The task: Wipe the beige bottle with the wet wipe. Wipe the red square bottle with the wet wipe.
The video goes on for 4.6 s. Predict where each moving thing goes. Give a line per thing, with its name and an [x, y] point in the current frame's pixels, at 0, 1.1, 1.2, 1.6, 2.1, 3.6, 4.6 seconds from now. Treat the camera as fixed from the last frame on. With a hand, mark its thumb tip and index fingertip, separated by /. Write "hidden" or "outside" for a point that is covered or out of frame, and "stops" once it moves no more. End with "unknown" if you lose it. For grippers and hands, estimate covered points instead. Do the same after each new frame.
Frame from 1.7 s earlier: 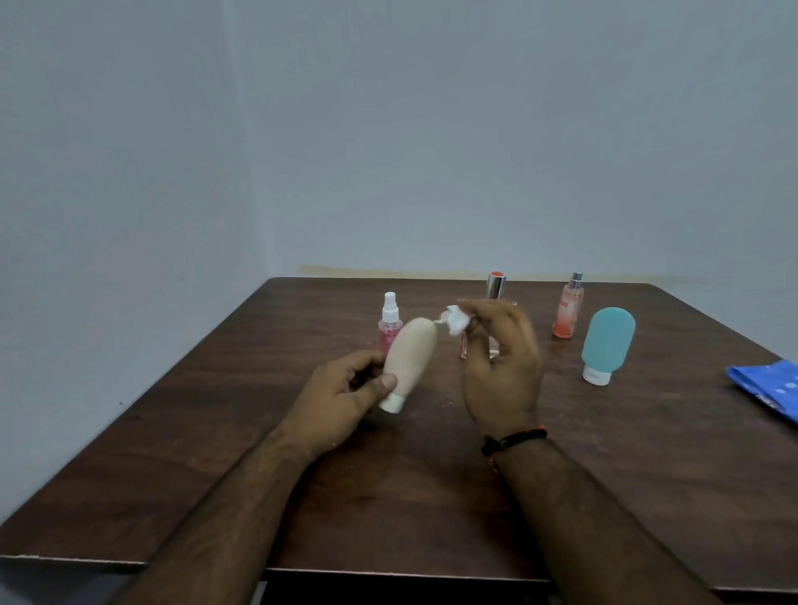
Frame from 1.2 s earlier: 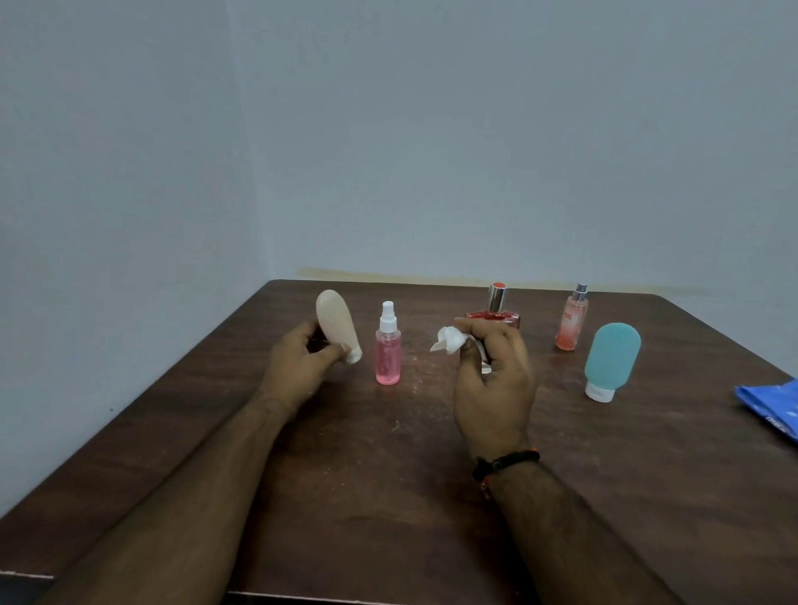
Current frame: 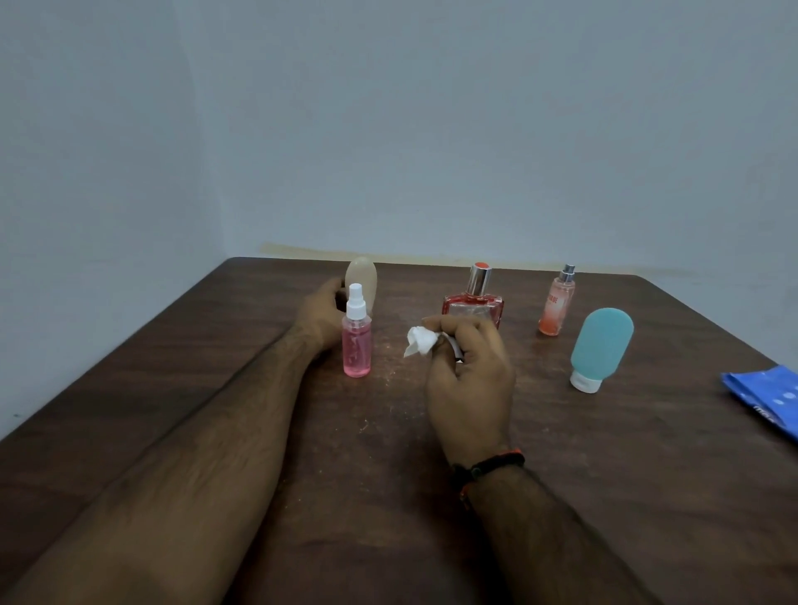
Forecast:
white wet wipe: [421, 341] [511, 359] [519, 361] [512, 360] [512, 353] [481, 375] [475, 408]
red square glass perfume bottle: [473, 314] [473, 314] [473, 314] [473, 326] [460, 371] [452, 385] [442, 379]
left hand: [369, 323]/[358, 294] [460, 293]/[454, 271] [492, 304]/[480, 275] [491, 276]/[480, 261] [484, 313]/[469, 295] [463, 324]/[438, 310] [445, 324]/[428, 312]
right hand: [441, 342]/[427, 324] [529, 364]/[515, 343] [538, 368]/[524, 346] [531, 364]/[518, 343] [531, 357]/[521, 338] [493, 370]/[487, 357] [472, 413]/[466, 383]

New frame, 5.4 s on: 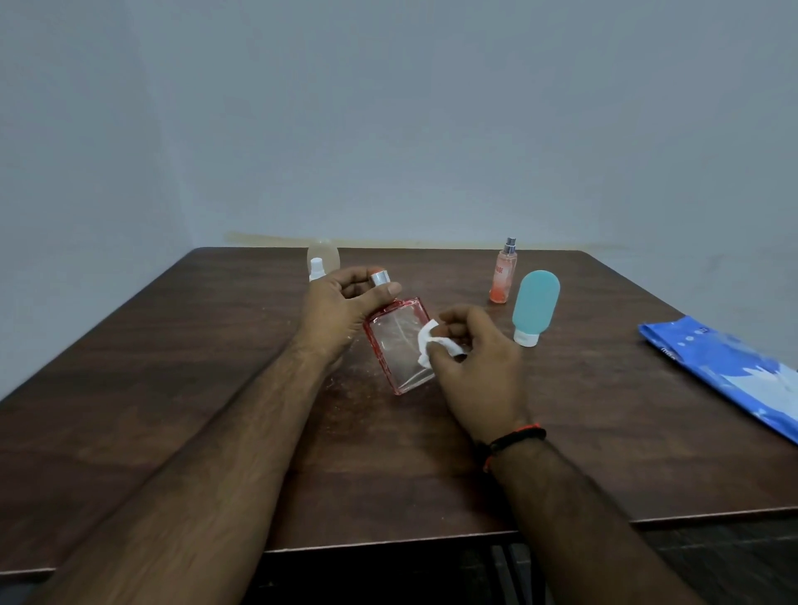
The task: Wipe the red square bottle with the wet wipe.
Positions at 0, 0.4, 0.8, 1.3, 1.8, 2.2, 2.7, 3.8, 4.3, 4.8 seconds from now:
white wet wipe: [433, 343] [442, 313] [452, 321] [438, 321] [441, 315] [415, 329] [379, 342] [376, 333] [406, 323] [400, 326]
red square glass perfume bottle: [401, 341] [416, 351] [415, 357] [420, 353] [412, 353] [402, 346] [398, 347] [391, 356] [400, 358] [403, 359]
left hand: [398, 288]/[386, 275] [424, 296]/[424, 265] [433, 302]/[440, 271] [432, 295]/[436, 269] [414, 289]/[427, 265] [397, 280]/[412, 261] [389, 285]/[404, 271] [393, 282]/[405, 265] [400, 285]/[410, 270] [405, 286]/[411, 270]
right hand: [436, 342]/[438, 317] [445, 316]/[455, 292] [445, 314]/[454, 295] [441, 311]/[452, 308] [444, 311]/[446, 297] [421, 328]/[423, 315] [395, 341]/[384, 331] [397, 338]/[377, 326] [426, 325]/[404, 311] [422, 332]/[405, 319]

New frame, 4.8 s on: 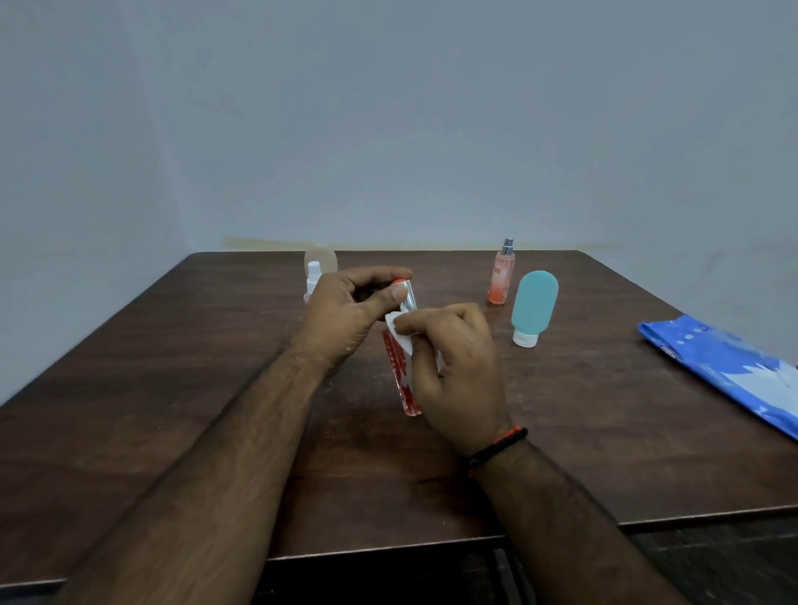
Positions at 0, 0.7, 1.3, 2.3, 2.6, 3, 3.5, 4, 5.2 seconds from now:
white wet wipe: [399, 329] [425, 323] [426, 340] [424, 365] [398, 384] [429, 345] [398, 362] [405, 354] [427, 343]
red square glass perfume bottle: [403, 362] [414, 360] [400, 344] [396, 336] [393, 336] [400, 341] [402, 335] [401, 334] [411, 332]
left hand: [403, 288]/[409, 272] [406, 291]/[409, 278] [384, 278]/[390, 264] [399, 303]/[386, 261] [394, 302]/[381, 262] [393, 287]/[391, 255] [383, 285]/[399, 255] [386, 286]/[399, 256] [413, 288]/[408, 271]
right hand: [422, 335]/[404, 322] [442, 328]/[429, 317] [435, 339]/[422, 324] [421, 360]/[415, 355] [395, 381]/[394, 370] [437, 342]/[428, 328] [405, 354]/[398, 345] [415, 344]/[407, 334] [435, 339]/[434, 332]

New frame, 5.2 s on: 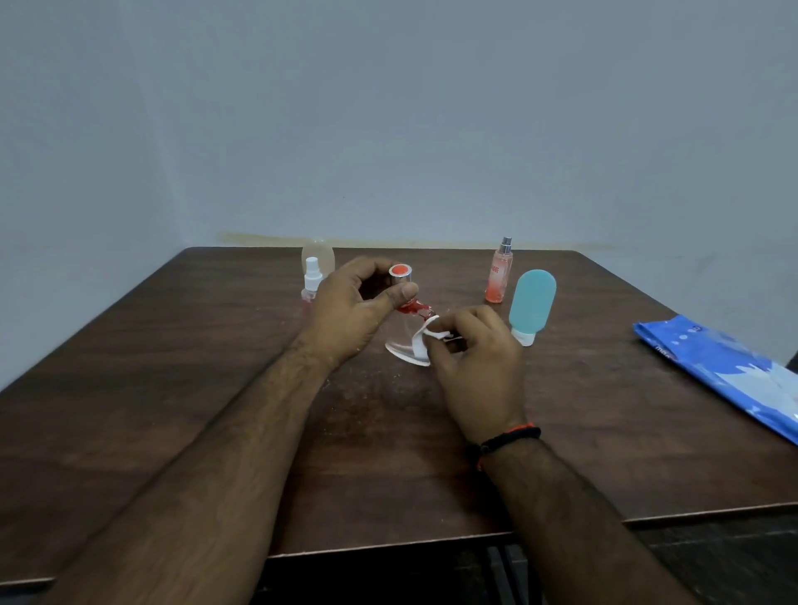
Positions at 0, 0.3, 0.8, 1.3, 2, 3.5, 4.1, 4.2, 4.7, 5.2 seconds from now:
white wet wipe: [425, 339] [426, 349] [401, 351] [407, 374] [438, 316] [455, 314] [444, 304] [446, 303] [457, 321] [440, 333]
red square glass perfume bottle: [409, 328] [398, 331] [394, 336] [397, 338] [395, 305] [403, 307] [421, 332] [419, 329] [410, 303] [408, 293]
left hand: [411, 284]/[406, 267] [410, 277]/[395, 268] [417, 283]/[387, 275] [429, 300]/[401, 295] [387, 273]/[379, 276] [392, 273]/[393, 281] [424, 297]/[421, 297] [422, 292]/[416, 294] [416, 262]/[397, 257] [397, 253]/[385, 268]
right hand: [432, 335]/[431, 329] [435, 342]/[431, 336] [408, 344]/[403, 332] [413, 359]/[408, 355] [456, 318]/[450, 303] [467, 316]/[462, 298] [456, 312]/[448, 290] [454, 313]/[446, 290] [460, 326]/[459, 305] [438, 334]/[442, 314]

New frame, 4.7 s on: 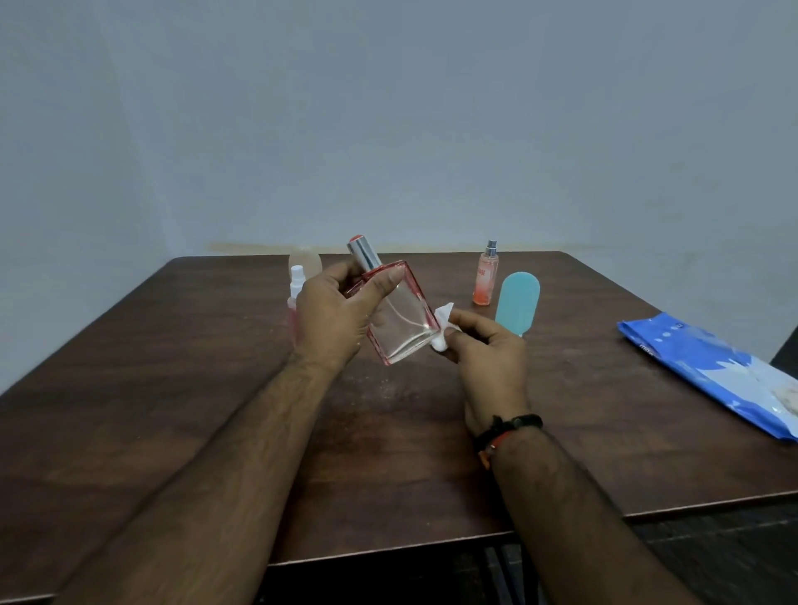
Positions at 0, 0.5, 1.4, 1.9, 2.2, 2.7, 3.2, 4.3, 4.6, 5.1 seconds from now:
white wet wipe: [443, 326] [425, 338] [439, 329] [437, 319] [449, 317] [446, 308] [455, 308] [450, 338] [450, 336] [453, 333]
red square glass perfume bottle: [395, 309] [394, 299] [404, 303] [410, 309] [425, 324] [427, 337] [422, 325] [403, 301] stops
left hand: [399, 269]/[382, 264] [381, 260]/[370, 275] [394, 280]/[368, 285] [410, 288]/[385, 288] [440, 306]/[415, 305] [445, 325]/[438, 302] [435, 297]/[426, 277] [418, 280]/[406, 262] [420, 284]/[401, 255] [443, 244]/[415, 203]
right hand: [446, 330]/[444, 309] [424, 339]/[427, 320] [445, 334]/[439, 325] [440, 322]/[436, 307] [458, 317]/[448, 301] [466, 319]/[449, 288] [453, 309]/[452, 287] [459, 338]/[453, 327] stops

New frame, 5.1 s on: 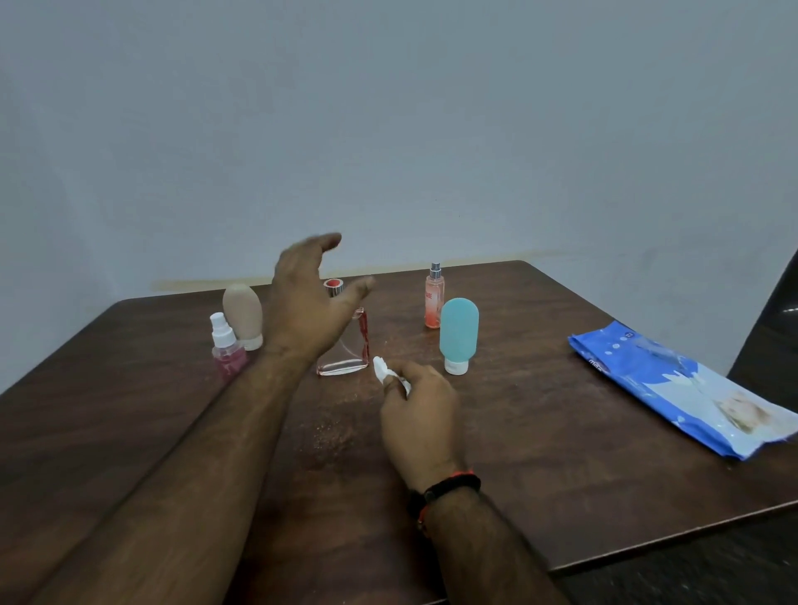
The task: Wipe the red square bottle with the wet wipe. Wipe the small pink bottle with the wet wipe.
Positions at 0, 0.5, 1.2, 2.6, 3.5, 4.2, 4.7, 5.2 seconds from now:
white wet wipe: [385, 372] [384, 377] [384, 368] [290, 433] [289, 426] [284, 419] [297, 407] [304, 405]
small orange-pink bottle with silver sprayer: [434, 298] [434, 298] [428, 269] [292, 388] [285, 379] [279, 370] [308, 389] [310, 375]
left hand: [369, 278]/[337, 237] [430, 269]/[423, 247] [432, 224]/[422, 225] [270, 346]/[275, 340] [260, 337]/[266, 332] [259, 329]/[268, 317] [292, 337]/[295, 330] [287, 339]/[287, 340]
right hand: [395, 374]/[385, 360] [395, 376]/[385, 364] [390, 372]/[381, 362] [303, 427]/[296, 411] [310, 419]/[299, 407] [314, 410]/[296, 395] [321, 401]/[307, 379] [315, 407]/[309, 381]

